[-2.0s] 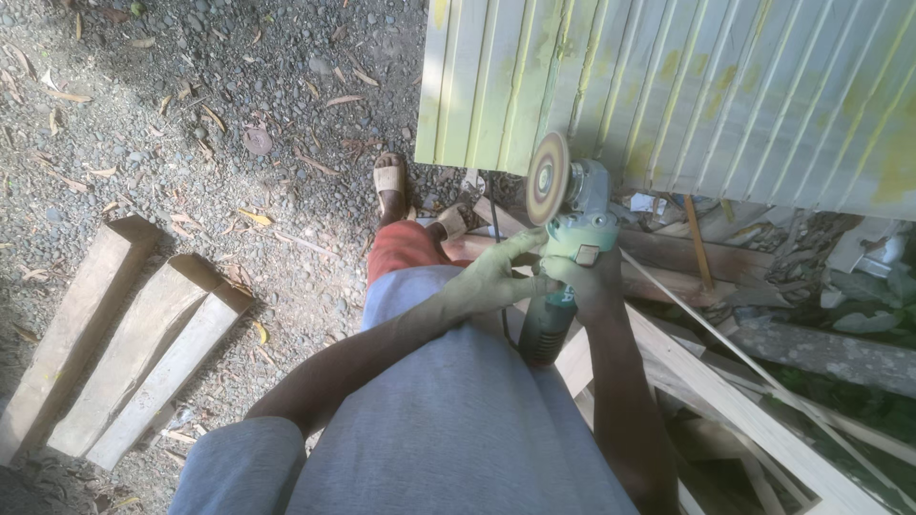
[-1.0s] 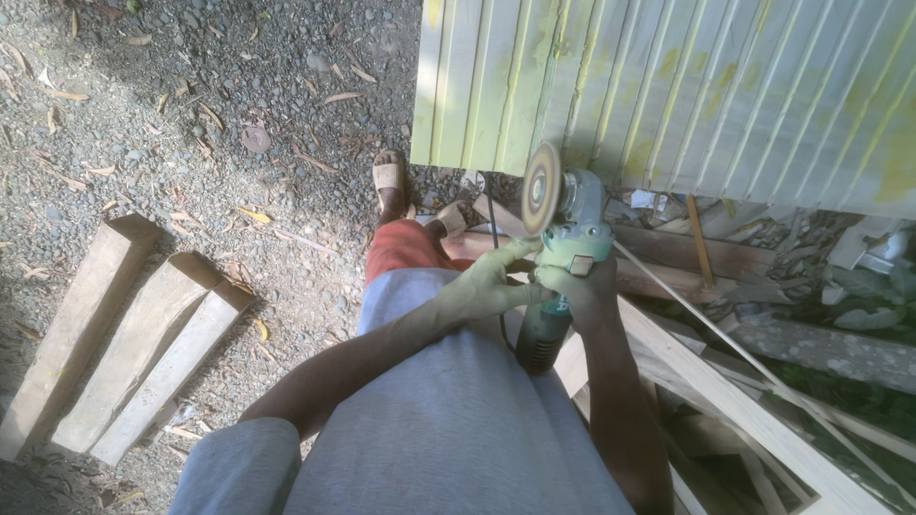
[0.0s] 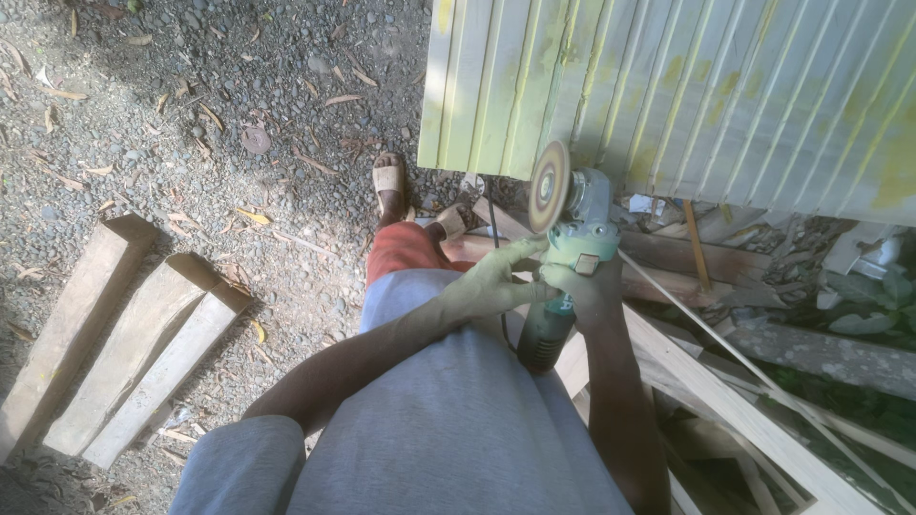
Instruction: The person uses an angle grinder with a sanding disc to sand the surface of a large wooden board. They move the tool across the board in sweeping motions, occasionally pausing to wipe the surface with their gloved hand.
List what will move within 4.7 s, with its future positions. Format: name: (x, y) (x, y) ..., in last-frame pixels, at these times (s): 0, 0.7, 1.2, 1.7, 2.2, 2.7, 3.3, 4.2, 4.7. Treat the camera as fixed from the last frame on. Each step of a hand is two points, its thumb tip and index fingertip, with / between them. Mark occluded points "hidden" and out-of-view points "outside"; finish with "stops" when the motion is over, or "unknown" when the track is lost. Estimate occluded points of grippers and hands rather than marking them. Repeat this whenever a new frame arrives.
green angle grinder with sanding disc: (572, 265) (603, 272) (655, 276) (650, 277) (654, 280) (648, 269) (652, 277) (701, 259) (557, 180)
left hand: (550, 297)/(561, 250) (546, 284)/(549, 229) (524, 214)/(546, 163) (538, 190)/(547, 112) (540, 189)/(549, 124) (538, 185)/(555, 114) (605, 343)/(613, 254) (670, 324)/(687, 209) (570, 189)/(571, 146)
right hand: (553, 270)/(553, 242) (581, 278)/(590, 243) (647, 275)/(655, 239) (638, 278)/(642, 247) (642, 280)/(651, 248) (632, 268)/(643, 237) (639, 266)/(661, 243) (648, 237)/(726, 230) (516, 252)/(573, 185)

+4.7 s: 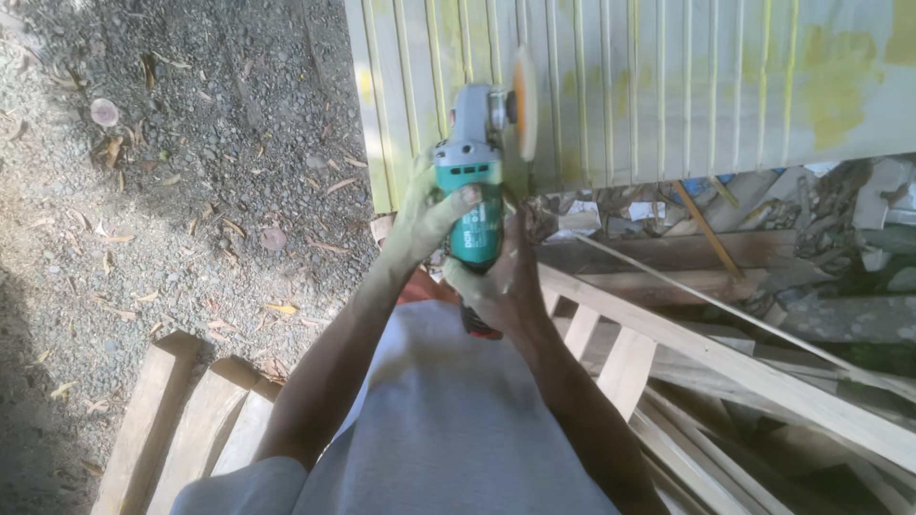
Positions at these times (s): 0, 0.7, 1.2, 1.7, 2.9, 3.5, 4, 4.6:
green angle grinder with sanding disc: (471, 189) (417, 178) (433, 178) (439, 172) (437, 172) (440, 179) (441, 188) (442, 196)
left hand: (477, 192)/(480, 159) (417, 145)/(407, 117) (428, 141)/(424, 118) (435, 134)/(433, 115) (433, 133)/(424, 108) (434, 141)/(426, 115) (438, 151)/(429, 126) (438, 162)/(428, 136)
right hand: (454, 260)/(487, 190) (396, 248)/(419, 187) (410, 242)/(429, 200) (420, 239)/(441, 196) (419, 238)/(438, 199) (422, 246)/(442, 203) (424, 255)/(446, 205) (425, 262)/(448, 215)

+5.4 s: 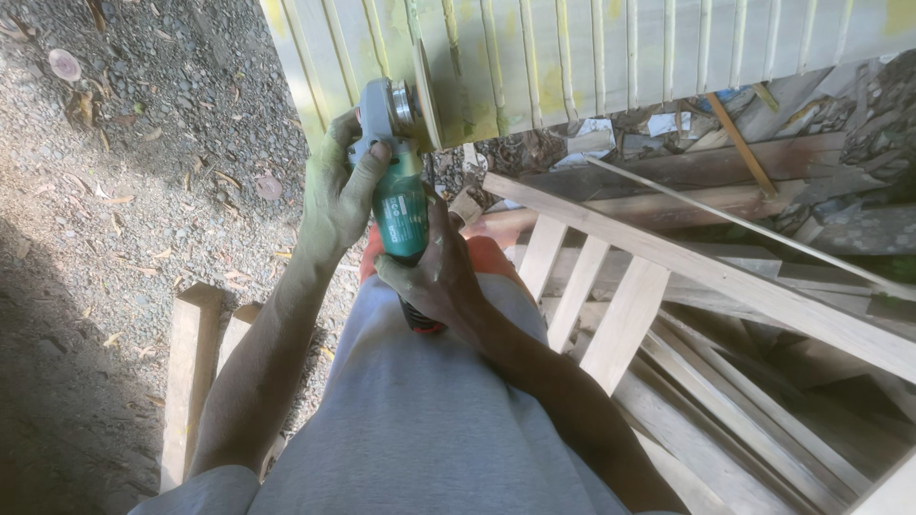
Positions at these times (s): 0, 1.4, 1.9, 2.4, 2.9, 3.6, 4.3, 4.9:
green angle grinder with sanding disc: (395, 182) (404, 212) (402, 215) (409, 222) (403, 225) (398, 191) stops
left hand: (383, 147)/(375, 109) (392, 182)/(382, 139) (391, 184)/(379, 142) (397, 196)/(385, 150) (390, 198)/(376, 148) (381, 162)/(369, 119) stops
right hand: (380, 261)/(412, 195) (389, 280)/(413, 217) (386, 284)/(410, 218) (398, 287)/(426, 217) (391, 288)/(435, 204) (388, 268)/(411, 197) (390, 265)/(419, 193) (383, 262)/(401, 213)

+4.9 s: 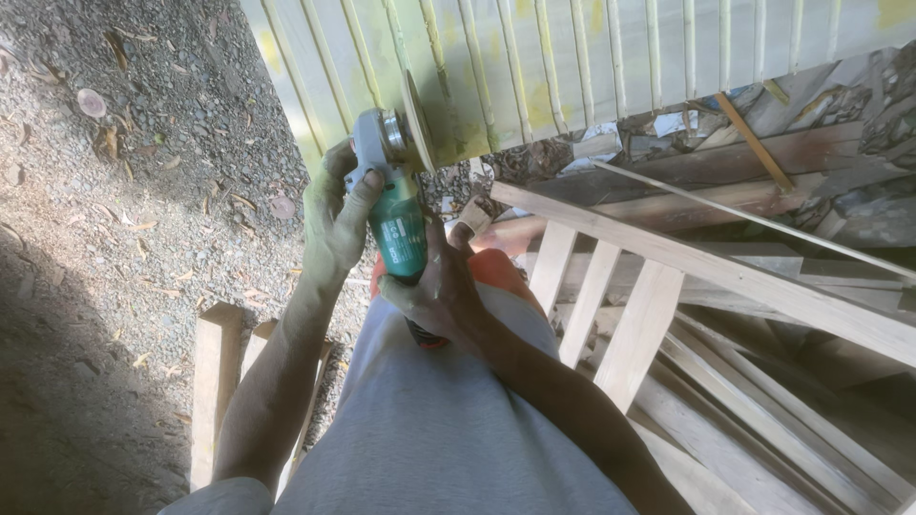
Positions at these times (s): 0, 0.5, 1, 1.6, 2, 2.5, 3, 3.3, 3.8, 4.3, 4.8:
green angle grinder with sanding disc: (392, 203) (386, 192) (385, 183) (378, 166) (373, 152) (370, 141) (372, 145) (375, 153) (381, 167) (384, 189) (373, 149)
left hand: (374, 177)/(366, 140) (368, 161)/(361, 124) (365, 148)/(357, 112) (358, 134)/(354, 97) (351, 117)/(347, 81) (344, 109)/(339, 70) (348, 108)/(343, 73) (352, 117)/(347, 84) (358, 134)/(352, 97) (365, 161)/(358, 123) (351, 116)/(349, 81)
right hand: (382, 279)/(398, 230) (380, 269)/(402, 203) (379, 261)/(410, 193) (375, 247)/(406, 167) (371, 234)/(399, 162) (365, 228)/(393, 165) (369, 226)/(396, 157) (374, 237)/(398, 176) (377, 249)/(405, 175) (380, 263)/(402, 203) (370, 228)/(395, 158)

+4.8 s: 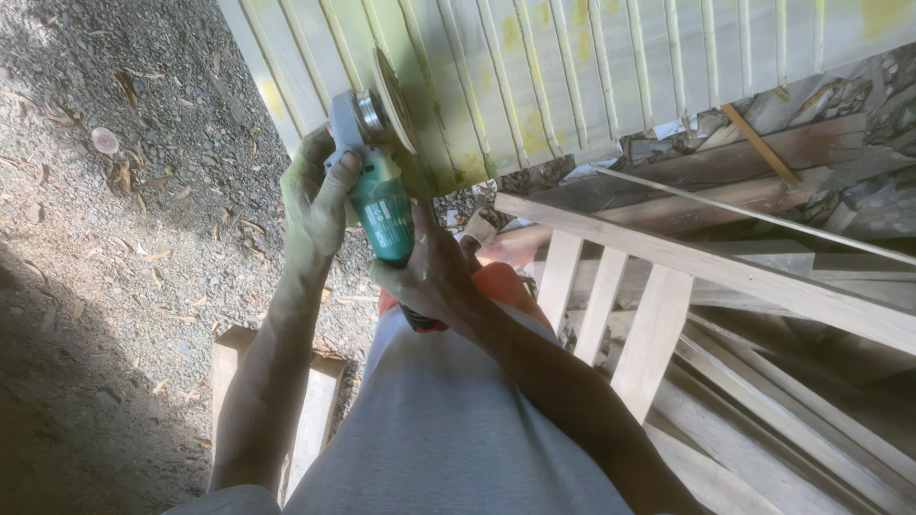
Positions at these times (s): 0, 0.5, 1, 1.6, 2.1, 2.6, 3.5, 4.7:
green angle grinder with sanding disc: (375, 186) (362, 156) (363, 163) (558, 137) (807, 243) (703, 233) (571, 230) (513, 245)
left hand: (352, 159)/(349, 123) (335, 126)/(332, 92) (335, 132)/(329, 97) (396, 120)/(374, 54) (430, 177)/(420, 133) (449, 255)/(447, 216) (469, 287)/(465, 264) (405, 250)/(368, 202)
right hand: (376, 262)/(397, 193) (367, 239)/(385, 183) (362, 244)/(384, 191) (513, 228)/(535, 161) (710, 290)/(774, 222) (634, 282)/(678, 224) (528, 282)/(556, 238) (485, 298)/(504, 258)

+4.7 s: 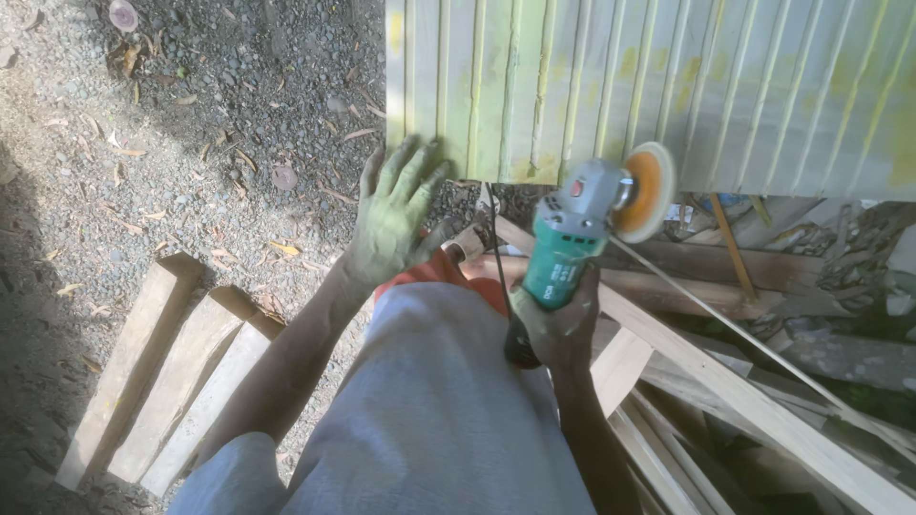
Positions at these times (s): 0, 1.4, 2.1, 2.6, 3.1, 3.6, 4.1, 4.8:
green angle grinder with sanding disc: (564, 249) (551, 245) (536, 242) (517, 232) (488, 191) (488, 188) (490, 189) (494, 183)
left hand: (458, 219)/(444, 161) (499, 182)/(471, 127) (502, 156)/(476, 94) (478, 191)/(466, 134) (489, 179)/(482, 112) (493, 168)/(485, 113) (498, 172)/(487, 116) (498, 174)/(486, 114)
right hand: (520, 289)/(549, 258) (504, 282)/(539, 254) (491, 284)/(528, 255) (480, 274)/(511, 247) (457, 248)/(498, 209) (459, 242)/(500, 208) (460, 245)/(504, 204) (463, 238)/(505, 198)

